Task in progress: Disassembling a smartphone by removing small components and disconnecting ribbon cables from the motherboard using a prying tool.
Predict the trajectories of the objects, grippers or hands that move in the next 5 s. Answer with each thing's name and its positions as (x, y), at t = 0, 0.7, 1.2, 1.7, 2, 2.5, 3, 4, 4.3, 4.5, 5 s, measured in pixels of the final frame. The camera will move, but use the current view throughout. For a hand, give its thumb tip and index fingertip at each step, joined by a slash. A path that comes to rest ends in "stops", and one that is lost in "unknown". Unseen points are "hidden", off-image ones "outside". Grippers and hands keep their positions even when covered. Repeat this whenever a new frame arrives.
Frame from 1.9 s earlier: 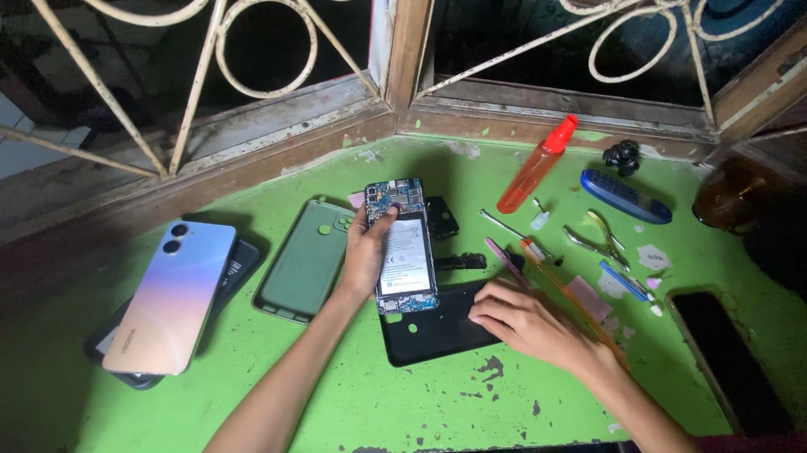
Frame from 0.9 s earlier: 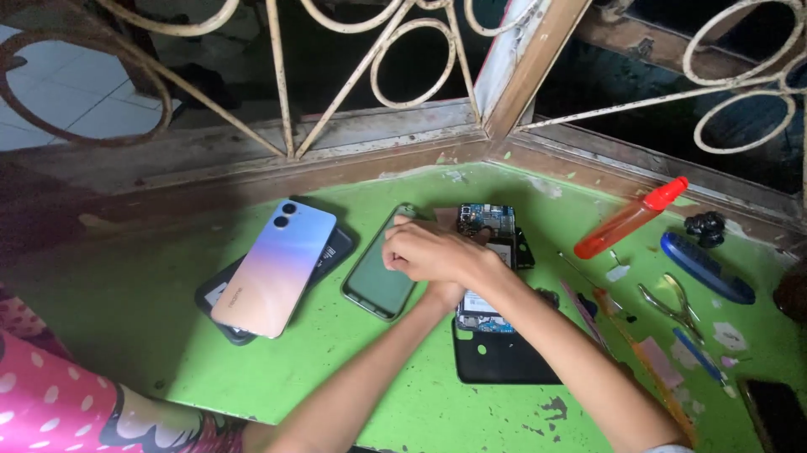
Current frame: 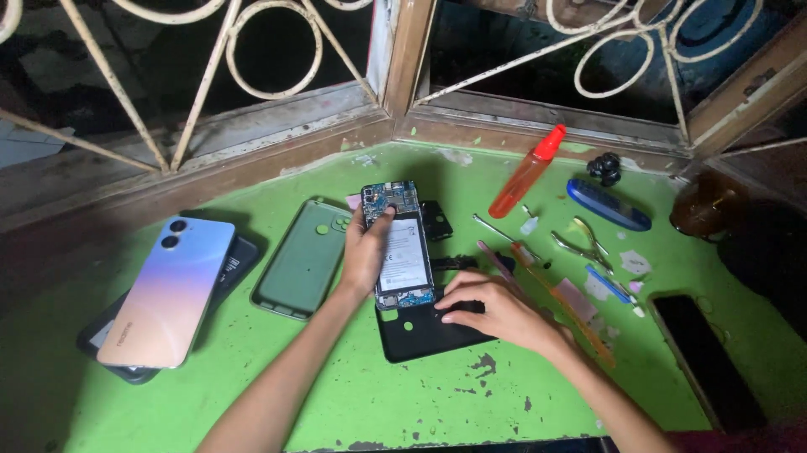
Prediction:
opened smartphone with exposed battery: (397, 245) (400, 245) (400, 244) (401, 244) (401, 245) (401, 245) (399, 243) (406, 239) (402, 238) (392, 200) (397, 243)
left hand: (384, 217)/(383, 212) (390, 209)/(362, 201) (390, 209)/(361, 203) (390, 208)/(361, 201) (389, 209)/(361, 201) (389, 209)/(360, 204) (388, 209)/(357, 204) (384, 216)/(388, 213) (381, 220)/(388, 220) (378, 222)/(387, 224) (383, 218)/(380, 210)
right hand: (448, 320)/(444, 313) (440, 335)/(431, 321) (437, 331)/(437, 323) (448, 328)/(448, 321) (438, 333)/(437, 319) (450, 329)/(437, 308) (444, 328)/(439, 315) (312, 254)/(294, 245) (313, 257)/(293, 239) (347, 241)/(331, 227) (470, 278)/(458, 248)

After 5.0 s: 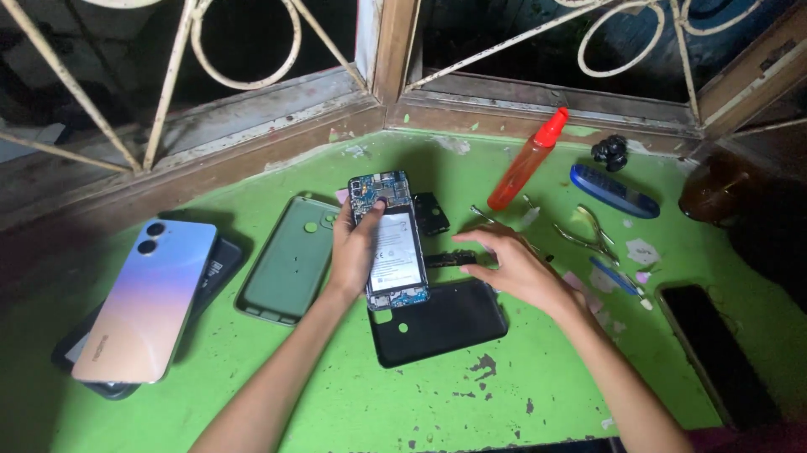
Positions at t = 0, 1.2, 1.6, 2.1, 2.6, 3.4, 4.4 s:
narrow black speaker module: (450, 259) (467, 238) (463, 252) (434, 270) (435, 275) (453, 247) (445, 319)
left hand: (373, 214)/(369, 206) (389, 210)/(385, 206) (395, 212)/(390, 205) (376, 208)/(373, 203) stops
right hand: (466, 276)/(452, 244) (485, 258)/(486, 239) (475, 263)/(474, 252) (450, 281)/(452, 271) (450, 287)/(450, 272) (472, 264)/(475, 251) (467, 315)/(460, 311)

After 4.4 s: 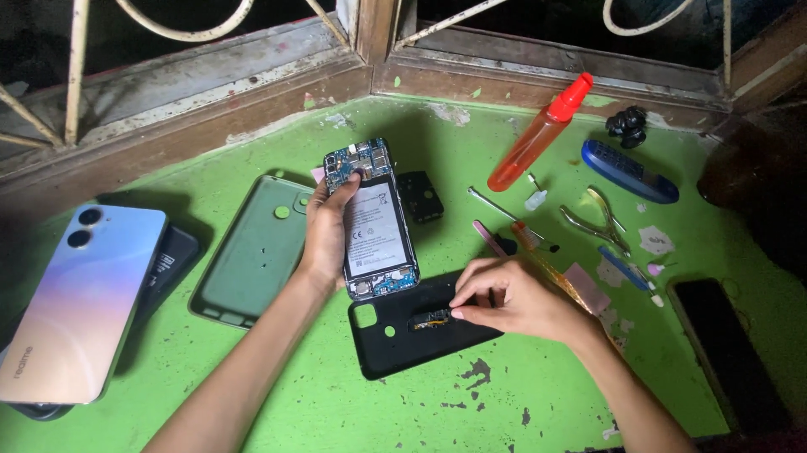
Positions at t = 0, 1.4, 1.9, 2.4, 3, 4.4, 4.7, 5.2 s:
narrow black speaker module: (435, 318) (437, 318) (437, 318) (437, 318) (437, 318) (437, 318) (437, 318) (453, 311)
small black screwdriver: (502, 243) (502, 243) (501, 239) (516, 233) (470, 279) (458, 307) (485, 299) hidden
left hand: (356, 188)/(355, 184) (353, 187)/(352, 184) (354, 188)/(351, 183) (358, 187)/(356, 185) (360, 184)/(329, 186) (363, 183)/(331, 183) (365, 183)/(348, 174) (364, 183)/(331, 182)
right hand: (460, 317)/(453, 312) (528, 225)/(514, 219) (506, 262)/(501, 258) (526, 259)/(513, 248) (465, 290)/(459, 283) (457, 314)/(446, 307) (481, 309)/(472, 300) (441, 330)/(437, 297)

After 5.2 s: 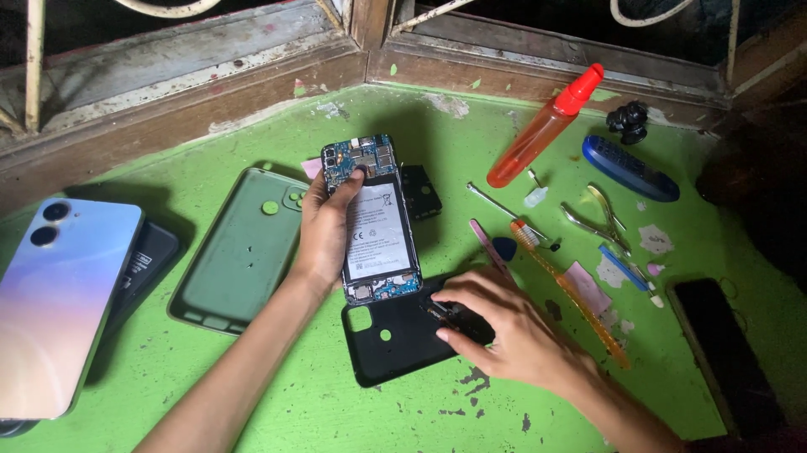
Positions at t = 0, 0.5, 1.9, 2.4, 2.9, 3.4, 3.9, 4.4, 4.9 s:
narrow black speaker module: (451, 315) (456, 316) (459, 315) (461, 307) (470, 286) (431, 293) (429, 277) (471, 308) (517, 367)
small black screwdriver: hidden hidden hidden hidden (500, 274) (471, 278) hidden hidden hidden
left hand: (359, 178)/(324, 177) (360, 177)/(322, 178) (360, 178)/(324, 177) (361, 179)/(325, 177) (364, 174)/(362, 171) (366, 178)/(363, 174) (368, 174)/(370, 168) (366, 176)/(354, 154) (350, 166)/(332, 167)
right hand: (439, 334)/(435, 300) (455, 329)/(460, 310) (456, 325)/(457, 311) (463, 319)/(465, 310) (482, 296)/(473, 288) (439, 321)/(433, 290) (438, 294)/(424, 277) (480, 324)/(469, 310) (524, 382)/(516, 364)

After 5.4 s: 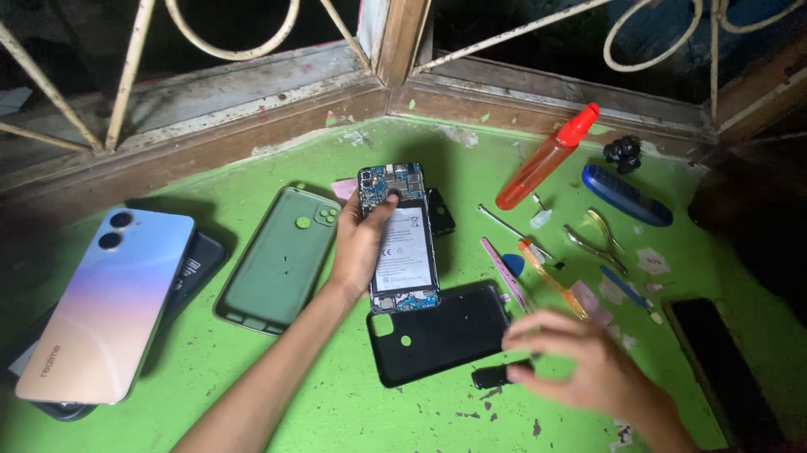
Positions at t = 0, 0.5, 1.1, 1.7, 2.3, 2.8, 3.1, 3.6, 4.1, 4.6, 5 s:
opened smartphone with exposed battery: (398, 238) (397, 238) (400, 240) (400, 240) (400, 240) (397, 237) (397, 237) (410, 243) (436, 268) stops
black motherboard cover plate: (440, 213) (443, 212) (468, 160) (438, 175) (424, 181) (445, 182) stops
small black screwdriver: hidden hidden (498, 148) (474, 168) (469, 172) (492, 165) (466, 202) (504, 212) (543, 252) (540, 272) (536, 281)
left hand: (398, 197)/(359, 187) (406, 195)/(403, 192) (407, 199)/(402, 196) (402, 198)/(398, 197) (404, 198)/(399, 197) (395, 193)/(391, 191) (400, 197)/(396, 194) (414, 198)/(412, 193) (437, 229)/(436, 210) (437, 230)/(434, 212) (438, 232)/(436, 216)
right hand: (514, 371)/(507, 346) (435, 236)/(444, 231) (480, 171)/(469, 161) (449, 177)/(447, 181) (444, 182)/(443, 183) (467, 179)/(464, 174) (448, 206)/(440, 205) (489, 225)/(490, 200) (522, 251)/(528, 247) (511, 265)/(520, 260) (500, 276)/(516, 265)

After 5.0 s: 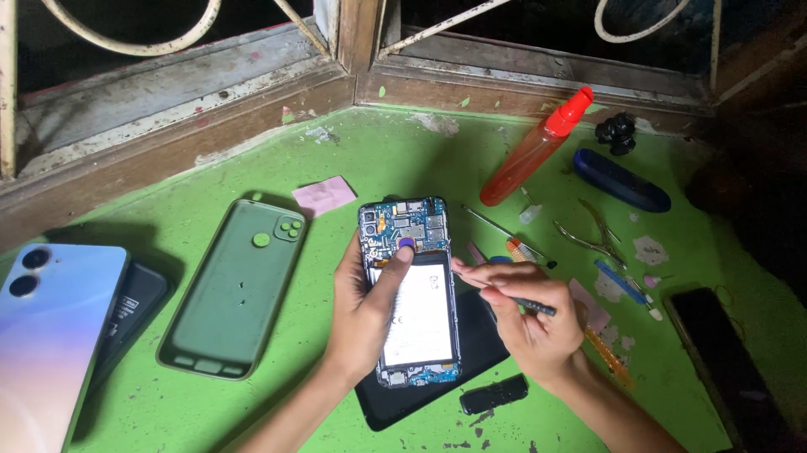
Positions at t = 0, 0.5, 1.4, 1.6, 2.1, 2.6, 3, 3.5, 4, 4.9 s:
opened smartphone with exposed battery: (411, 292) (413, 295) (416, 299) (416, 299) (422, 304) (430, 310) (434, 314) (439, 318) (438, 320) (431, 318)
small black screwdriver: (523, 302) (524, 305) (555, 236) (504, 262) (513, 267) (519, 267) (521, 268) (527, 269) (537, 278) (531, 308)
left hand: (408, 250)/(407, 227) (411, 252)/(409, 231) (414, 255)/(413, 226) (414, 255)/(414, 229) (424, 263)/(425, 234) (433, 269)/(434, 240) (438, 275)/(439, 248) (444, 281)/(445, 256) (445, 283)/(444, 252) (433, 273)/(434, 241)
right hand: (482, 295)/(499, 284) (482, 294)/(499, 284) (536, 243)/(510, 266) (465, 283)/(458, 265) (466, 282)/(466, 263) (475, 281)/(475, 267) (479, 282)/(480, 270) (487, 284)/(489, 269) (487, 278)/(494, 272) (481, 284)/(482, 268)

